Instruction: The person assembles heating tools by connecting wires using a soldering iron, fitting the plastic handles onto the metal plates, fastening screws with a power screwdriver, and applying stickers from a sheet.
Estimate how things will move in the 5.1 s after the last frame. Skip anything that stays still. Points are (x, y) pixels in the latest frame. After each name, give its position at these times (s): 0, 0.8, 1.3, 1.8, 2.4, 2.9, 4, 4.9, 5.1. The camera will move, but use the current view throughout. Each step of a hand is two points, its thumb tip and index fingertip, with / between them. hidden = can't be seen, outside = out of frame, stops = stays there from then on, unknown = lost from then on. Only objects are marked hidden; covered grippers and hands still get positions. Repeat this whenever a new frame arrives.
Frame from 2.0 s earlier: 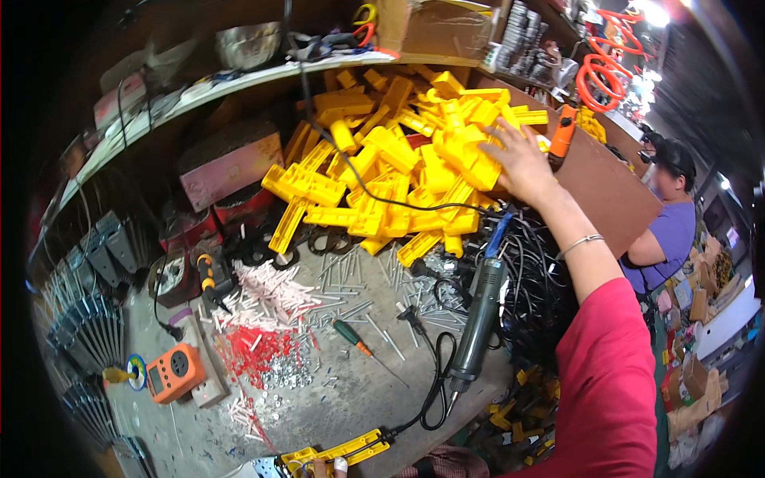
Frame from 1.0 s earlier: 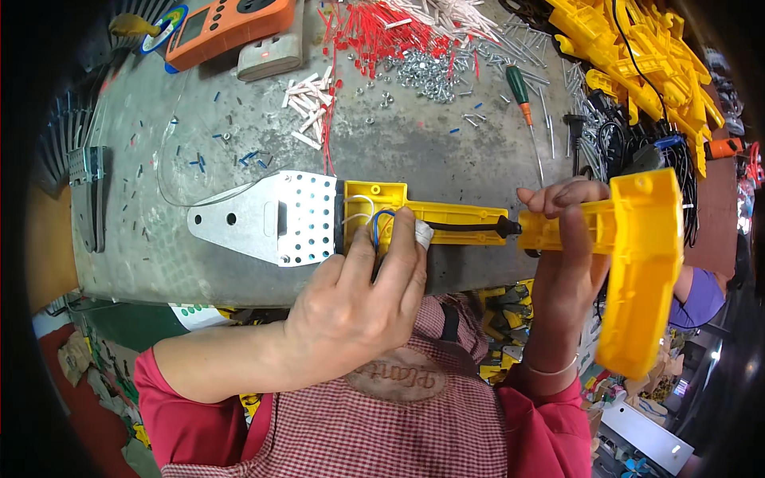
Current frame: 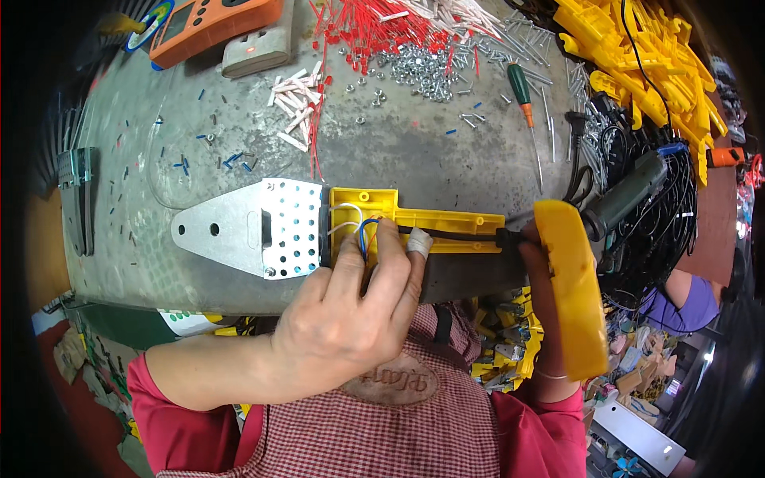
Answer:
yellow plastic handle cover: (569, 275) (629, 266) (581, 265) (393, 254) (372, 239) (381, 246) (395, 239) (402, 244) (402, 244)
heating tool with metal plate and yellow handle base: (318, 229) (323, 225) (345, 219) (334, 221) (306, 227) (298, 235) (321, 229) (342, 210) (342, 210)
left hand: (383, 284)/(414, 239) (385, 283)/(412, 235) (384, 288)/(408, 239) (312, 388)/(316, 368) (379, 331)/(395, 302) (373, 324)/(402, 284) (401, 335)/(423, 290) (480, 103)/(503, 90) (458, 96)/(500, 73)
right hand: (519, 248)/(524, 224) (572, 254)/(578, 183) (498, 237)/(532, 183) (427, 253)/(426, 195) (430, 200)/(436, 207) (516, 105)/(517, 101) (505, 148)/(499, 127) (533, 141)/(532, 137) (510, 123)/(508, 117)

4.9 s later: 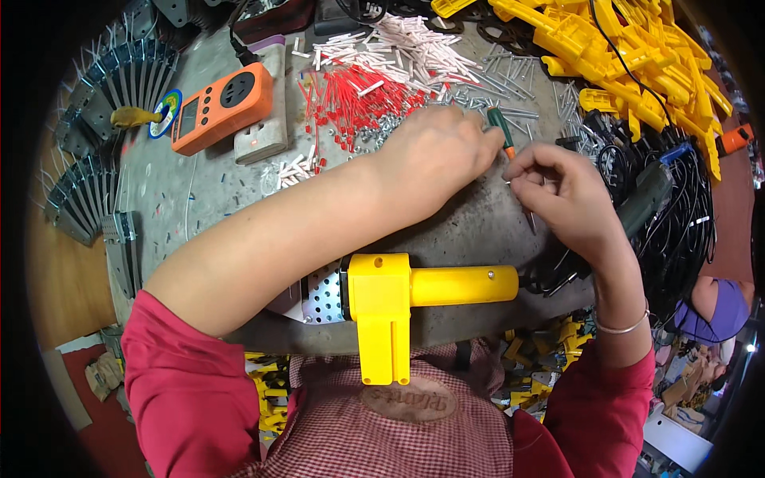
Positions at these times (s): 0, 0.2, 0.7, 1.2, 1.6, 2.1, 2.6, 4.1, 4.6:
yellow plastic handle cover: (388, 299) (388, 299) (388, 299) (388, 299) (388, 299) (390, 303) (398, 287) (392, 305) (386, 353)
heating tool with metal plate and yellow handle base: (335, 295) (335, 295) (335, 295) (335, 295) (335, 295) (344, 281) (339, 275) (263, 275) (304, 271)
left hand: (461, 158)/(481, 140) (436, 157)/(470, 128) (353, 342)/(356, 333) (356, 387)/(345, 379) (371, 401)/(371, 391) (380, 399)/(389, 377) (400, 370)/(416, 342) (403, 262)/(414, 229) (439, 306)/(486, 263)
right hand: (514, 188)/(514, 182) (488, 174)/(487, 168) (438, 207)/(431, 190) (407, 265)/(405, 253) (419, 389)/(416, 379) (487, 346)/(501, 342) (495, 308)/(500, 292) (467, 305)/(474, 283) (437, 306)/(445, 302)

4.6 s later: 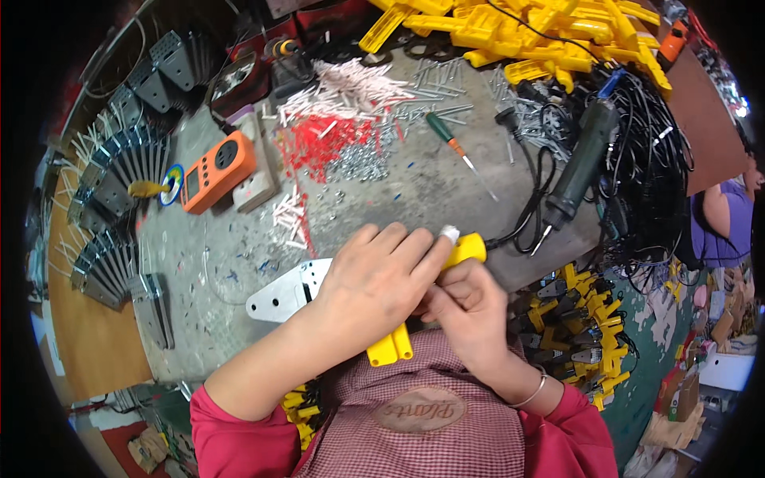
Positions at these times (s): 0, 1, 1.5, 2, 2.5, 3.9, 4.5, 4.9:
yellow plastic handle cover: (392, 342) (466, 252) (379, 272) (374, 268) (404, 273) (408, 239) (412, 249) (397, 286)
heating tool with metal plate and yellow handle base: (308, 284) (333, 289) (353, 291) (351, 289) (358, 283) (355, 249) (364, 260) (314, 283)
dark green power screwdriver: (581, 165) (597, 188) (457, 205) (526, 250) (383, 245) (332, 416) (381, 401) (542, 263)
left hand: (424, 284)/(451, 234) (427, 280)/(434, 246) (442, 283)/(448, 256) (437, 275)/(441, 246) (412, 351)/(428, 312) (408, 312)/(424, 275) (416, 313)/(424, 282) (385, 340)/(369, 277)
right hand: (427, 289)/(434, 285) (654, 154)/(614, 107) (570, 204)/(518, 140) (649, 190)/(590, 216) (620, 346)/(446, 109) outside/(357, 407) (462, 446)/(437, 426) (701, 335)/(689, 143)

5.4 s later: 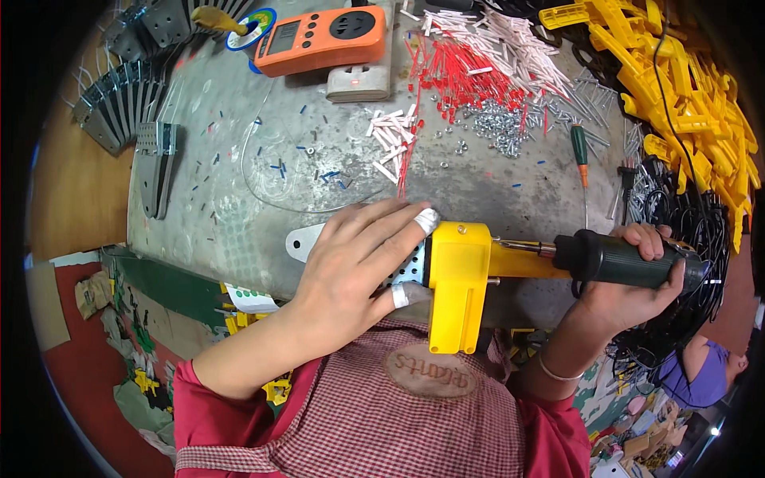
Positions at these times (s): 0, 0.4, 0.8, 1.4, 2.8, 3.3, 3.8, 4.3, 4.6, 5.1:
heating tool with metal plate and yellow handle base: (414, 265) (412, 262) (415, 268) (412, 263) (413, 259) (416, 247) (417, 248) (414, 262) (414, 262) (420, 254)
dark green power screwdriver: (624, 263) (621, 265) (614, 255) (607, 299) (604, 295) (600, 299) (596, 297) (614, 295) (621, 280) (612, 263)
left hand: (413, 290)/(427, 219) (411, 293)/(421, 220) (415, 291)/(421, 235) (418, 288)/(417, 229) (414, 206)/(411, 195) (412, 287)/(398, 280) (396, 288)/(406, 272) (404, 230)/(413, 215) (424, 152)/(436, 142) (406, 255)/(396, 243)
right hand: (682, 270)/(670, 233) (677, 275)/(667, 240) (674, 261)/(660, 229) (667, 311)/(657, 277) (659, 301)/(648, 265) (661, 308)/(652, 279) (662, 305)/(653, 277) (677, 300)/(667, 265) (685, 291)/(674, 249) (673, 267)/(658, 238)

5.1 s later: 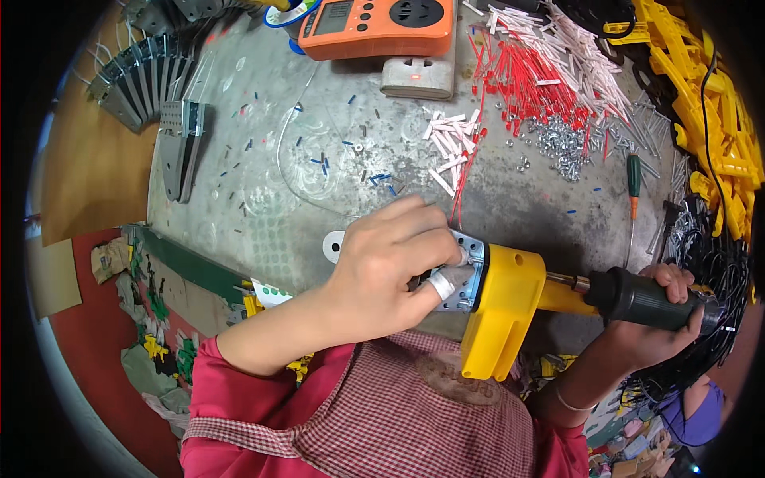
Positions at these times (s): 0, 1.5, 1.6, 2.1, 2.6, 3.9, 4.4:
yellow plastic handle cover: (509, 299) (510, 295) (500, 292) (294, 179) (287, 150) stops
heating tool with metal plate and yellow handle base: (469, 272) (457, 276) (449, 273) (255, 221) (243, 198) stops
dark green power screwdriver: (648, 302) (701, 296) stops
black power cord with plug: (665, 239) (665, 239) (665, 239) (573, 37) (550, 61) (521, 24) (521, 24)
perforated metal heating plate with white wires: (183, 146) (183, 146) (183, 146) (183, 146) (183, 146) (485, 295) (486, 266)
left hand: (452, 270)/(445, 258) (426, 305)/(447, 244) (420, 300)/(438, 253) (251, 210)/(238, 176) (184, 167)/(151, 145) (485, 335)/(530, 245) (500, 314)/(501, 210)
right hand: (700, 314)/(692, 282) (691, 324)/(708, 314) (685, 259)/(697, 251) (617, 31)/(610, 8) (432, 2)/outside (633, 144)/(636, 130) (594, 288)/(602, 279)

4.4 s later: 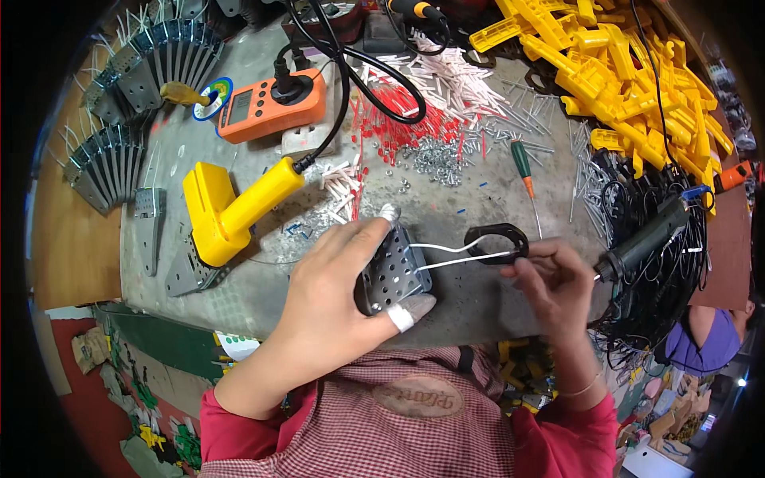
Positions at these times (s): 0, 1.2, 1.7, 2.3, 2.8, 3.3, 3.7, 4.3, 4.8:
perforated metal heating plate with white wires: (388, 275) (395, 283) (372, 294) (363, 287) (401, 296) stops
black ring gasket: (496, 244) (466, 264) hidden hidden (452, 289) stops
yellow plastic handle base: hidden hidden hidden (627, 74) (350, 213) (342, 221) (356, 234) (376, 211) (403, 233)
long steel screw: hidden hidden hidden hidden hidden hidden (535, 147) (514, 177) (479, 230)
left hand: (415, 313)/(386, 226) (426, 305)/(418, 226) (424, 325)/(447, 280) (423, 343)/(436, 247) (368, 330)/(368, 202) (358, 319)/(373, 218) (375, 309)/(377, 223) (397, 287)/(373, 196) (414, 276)/(380, 195)
right hand: (510, 268)/(515, 259) (479, 290)/(489, 280) (499, 280)/(511, 278) (638, 113)/(633, 98) (573, 212)/(585, 216) (546, 160)/(553, 153) (560, 156)/(560, 149) (567, 178)/(562, 168) (522, 236)/(533, 228)

